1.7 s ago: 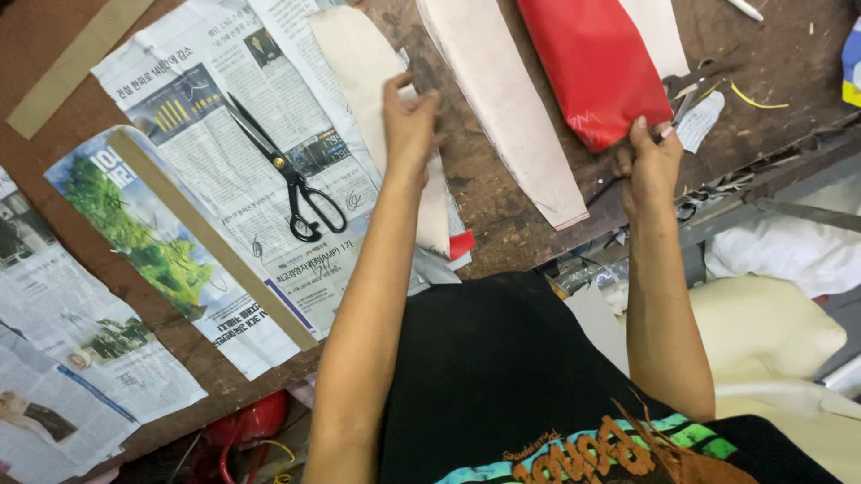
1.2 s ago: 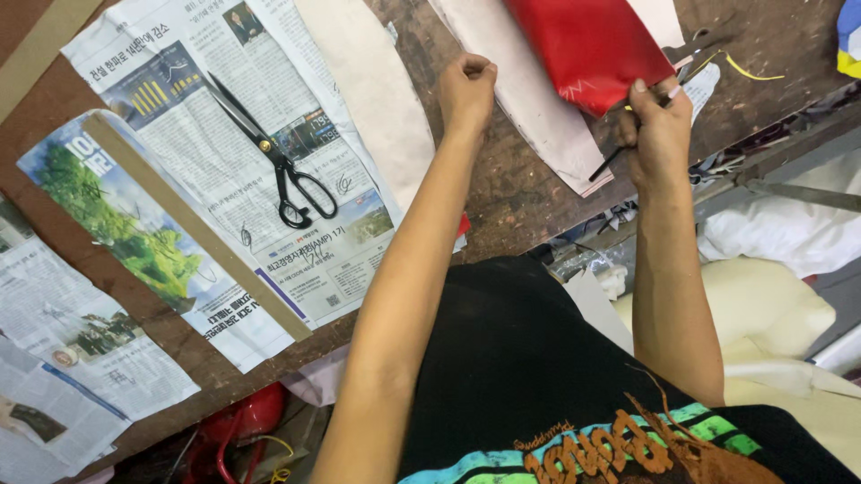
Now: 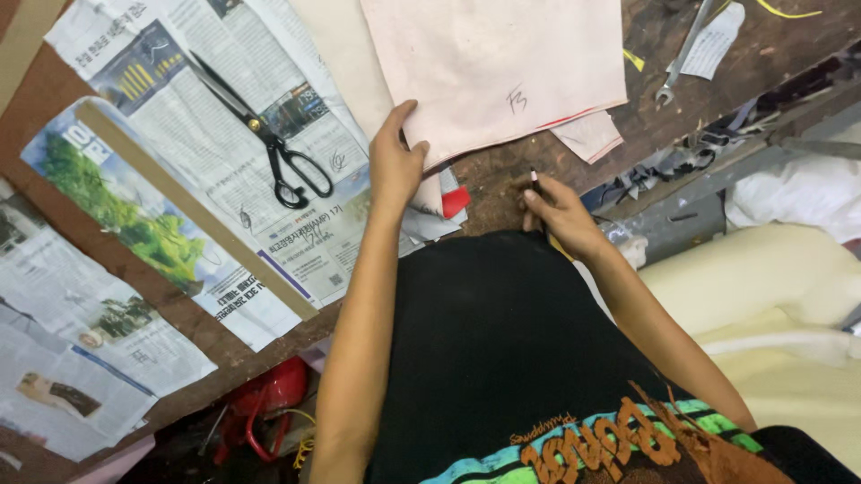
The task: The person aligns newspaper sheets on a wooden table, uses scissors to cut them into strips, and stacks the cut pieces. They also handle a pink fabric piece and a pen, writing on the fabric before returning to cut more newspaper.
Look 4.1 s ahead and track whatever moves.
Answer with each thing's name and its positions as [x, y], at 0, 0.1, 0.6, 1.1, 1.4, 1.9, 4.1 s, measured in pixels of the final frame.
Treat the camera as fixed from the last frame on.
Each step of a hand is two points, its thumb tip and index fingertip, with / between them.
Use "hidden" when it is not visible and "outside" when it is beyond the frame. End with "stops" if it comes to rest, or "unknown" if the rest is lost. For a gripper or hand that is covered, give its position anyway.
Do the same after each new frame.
black pen: [537, 196] [539, 191] [571, 112] [529, 141] [566, 116] [554, 129] outside
large pink fabric panel with red reverse: [495, 65] [492, 46] [529, 64] [517, 69] [516, 74] [499, 64] outside
left hand: [422, 146]/[410, 100] [421, 146]/[408, 102] [491, 67]/[481, 24] [419, 138]/[419, 113] [500, 127]/[512, 111] [508, 132]/[522, 80] [371, 104]/[331, 76]
right hand: [525, 195]/[515, 188] [535, 179]/[518, 179] [548, 131]/[562, 74] [527, 129]/[516, 132] [558, 119]/[557, 88] [554, 129]/[543, 109] outside

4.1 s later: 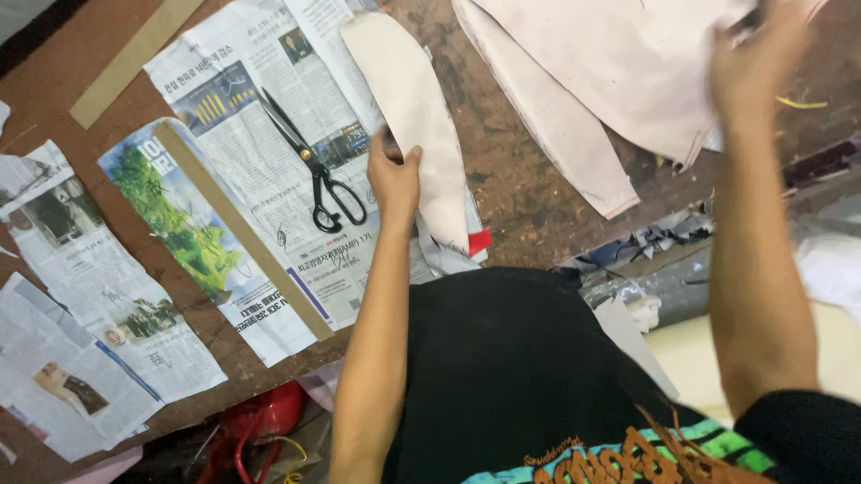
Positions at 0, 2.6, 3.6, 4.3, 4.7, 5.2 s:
black pen: [744, 24] hidden [559, 173] [637, 223] [595, 210] [574, 221]
large pink fabric panel with red reverse: [626, 60] [668, 127] stops
tapered pink fabric strip with red tip: [414, 121] [454, 171] [471, 135] [522, 146] stops
left hand: [421, 144]/[389, 117] [473, 238]/[471, 201] [495, 209]/[495, 120] [593, 214]/[585, 134] [571, 215]/[566, 157] [570, 222]/[574, 153]

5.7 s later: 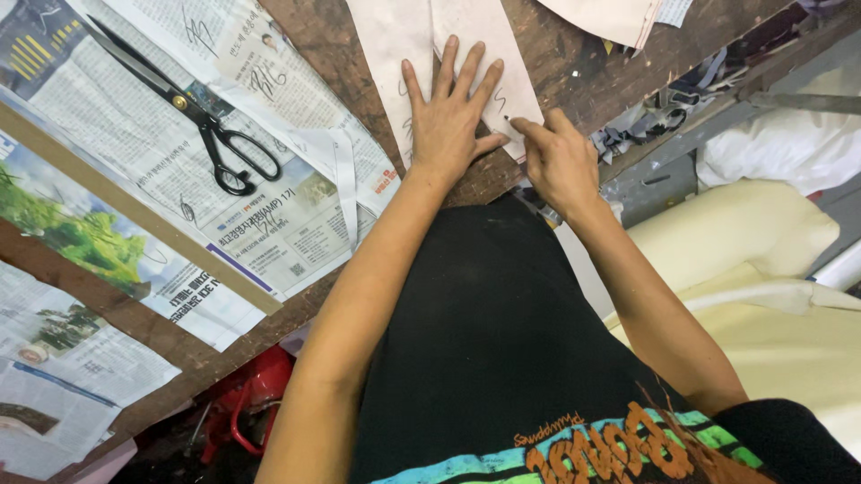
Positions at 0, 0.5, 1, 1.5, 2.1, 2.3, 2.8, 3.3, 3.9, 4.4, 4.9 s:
black pen: [521, 128] [528, 119] [522, 152] [548, 150] [620, 103] [644, 66] [532, 149] [570, 111] [512, 111] [608, 129] [668, 66]
large pink fabric panel with red reverse: [605, 16] [605, 16] [605, 16] [605, 16] [605, 16] outside outside [531, 23] [523, 14] stops
tapered pink fabric strip with red tip: [390, 40] [390, 40] [390, 40] [390, 40] [390, 40] [390, 40] [390, 40] [390, 40] [330, 12] outside outside
left hand: [508, 142]/[504, 53] [506, 146]/[502, 55] [508, 145]/[503, 54] [508, 146]/[502, 54] [506, 145]/[500, 47] [512, 136]/[505, 46] [485, 108]/[475, 41] [396, 119]/[379, 87] [358, 64]/[329, 44] [386, 31]/outside [615, 80]/outside
right hand: [531, 141]/[515, 124] [535, 139]/[517, 123] [539, 163]/[523, 145] [549, 155]/[540, 137] [590, 74]/[630, 41] [630, 4]/[632, 10] [515, 142]/[503, 155] [545, 118]/[551, 118] [493, 125]/[496, 109] [607, 118]/[597, 114] [662, 75]/[661, 42]

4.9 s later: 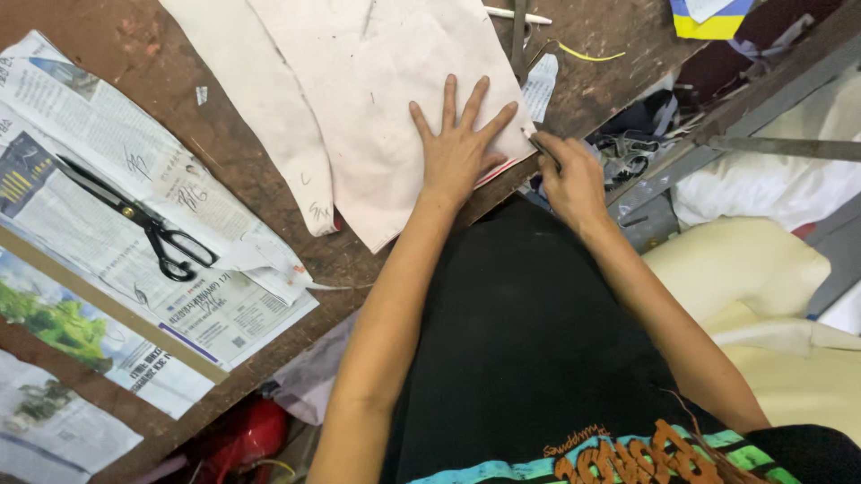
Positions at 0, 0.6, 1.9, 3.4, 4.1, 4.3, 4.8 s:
black pen: [542, 148] [497, 173] [507, 162] [480, 33] [412, 31] [391, 73] [348, 156]
tapered pink fabric strip with red tip: [262, 94] [262, 94] [286, 158] [358, 33] stops
thin white paper offcut: [296, 280] [296, 280] [296, 280] [317, 294] [371, 307] [410, 340] hidden
left hand: [506, 159]/[523, 96] [397, 197]/[398, 161] [312, 186]/[258, 166] [336, 283]/[301, 305] [397, 323]/[389, 318] [428, 358]/[432, 357] [426, 375]/[424, 369]
right hand: [538, 155]/[533, 130] [501, 183]/[486, 165] [494, 172]/[495, 151] [472, 71]/[471, 18] [410, 62]/[393, 25] [390, 98]/[371, 70] [352, 176]/[333, 161]

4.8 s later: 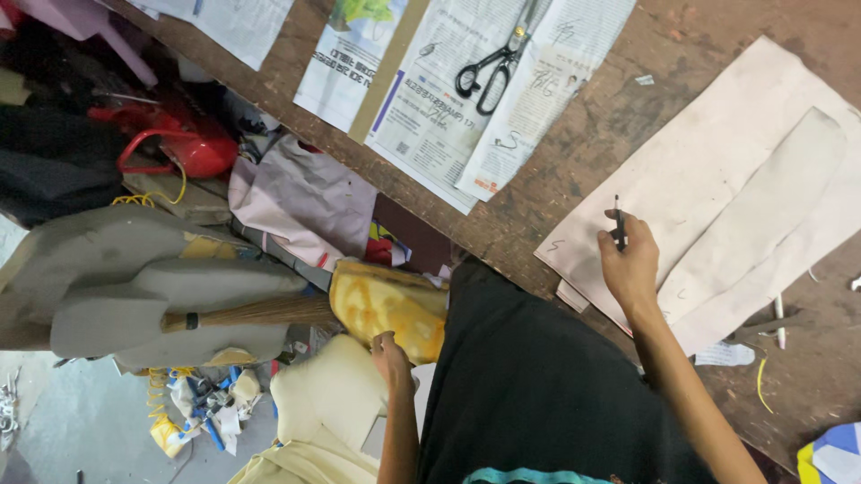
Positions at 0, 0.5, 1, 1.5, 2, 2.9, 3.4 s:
black pen: [619, 226] [586, 130] [591, 135] [536, 180] [394, 99] [354, 128] [338, 146]
narrow newspaper pattern piece: [545, 74] [563, 61] [583, 87] [621, 144] [625, 151] stops
brown cardboard strip: [387, 67] [387, 67] [387, 67] [387, 67] outside [404, 88] [404, 88]
newspaper piece with green picture: [352, 47] [352, 47] [352, 47] outside outside [376, 32] [366, 48]
left hand: [388, 332]/[392, 328] [302, 233]/[275, 224] [356, 40]/[361, 7] [399, 58]/[414, 24] [399, 61]/[411, 15] [381, 62]/[400, 28] [383, 46]/[405, 17]
right hand: [601, 233]/[608, 212] [555, 125]/[603, 122] [565, 131]/[589, 125] [522, 165]/[540, 154] [389, 110]/[412, 76] [335, 136]/[363, 115] [327, 148]/[351, 133]

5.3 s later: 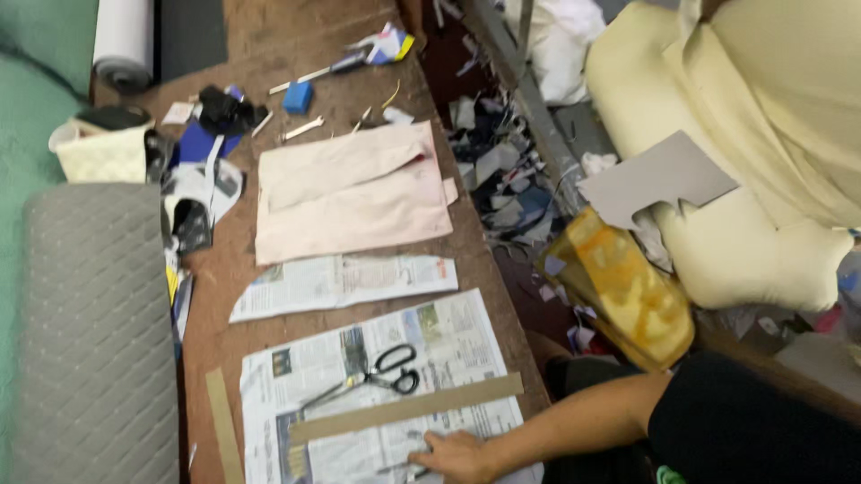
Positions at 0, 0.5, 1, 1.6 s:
black pen: [410, 469] hidden hidden outside

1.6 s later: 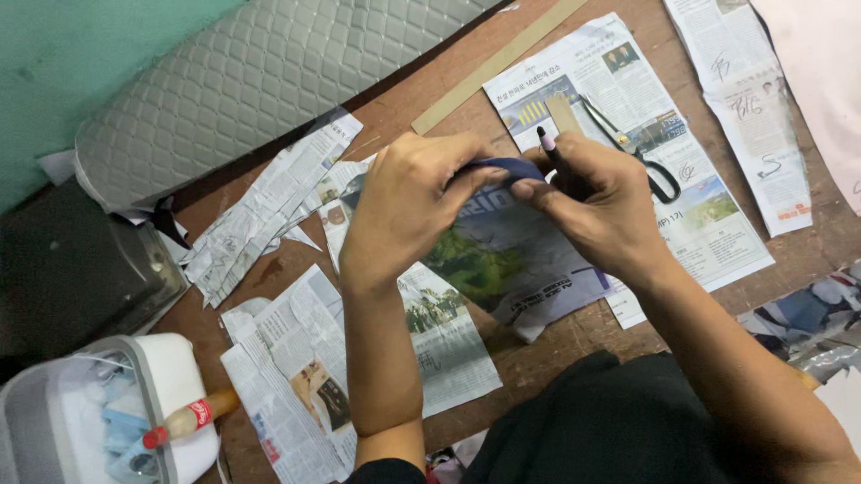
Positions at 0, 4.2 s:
newspaper piece with green picture: [504, 249] [479, 223]
left hand: [501, 177]/[485, 172] [495, 333]/[493, 305]
right hand: [515, 194]/[518, 177] [464, 172]/[443, 142]

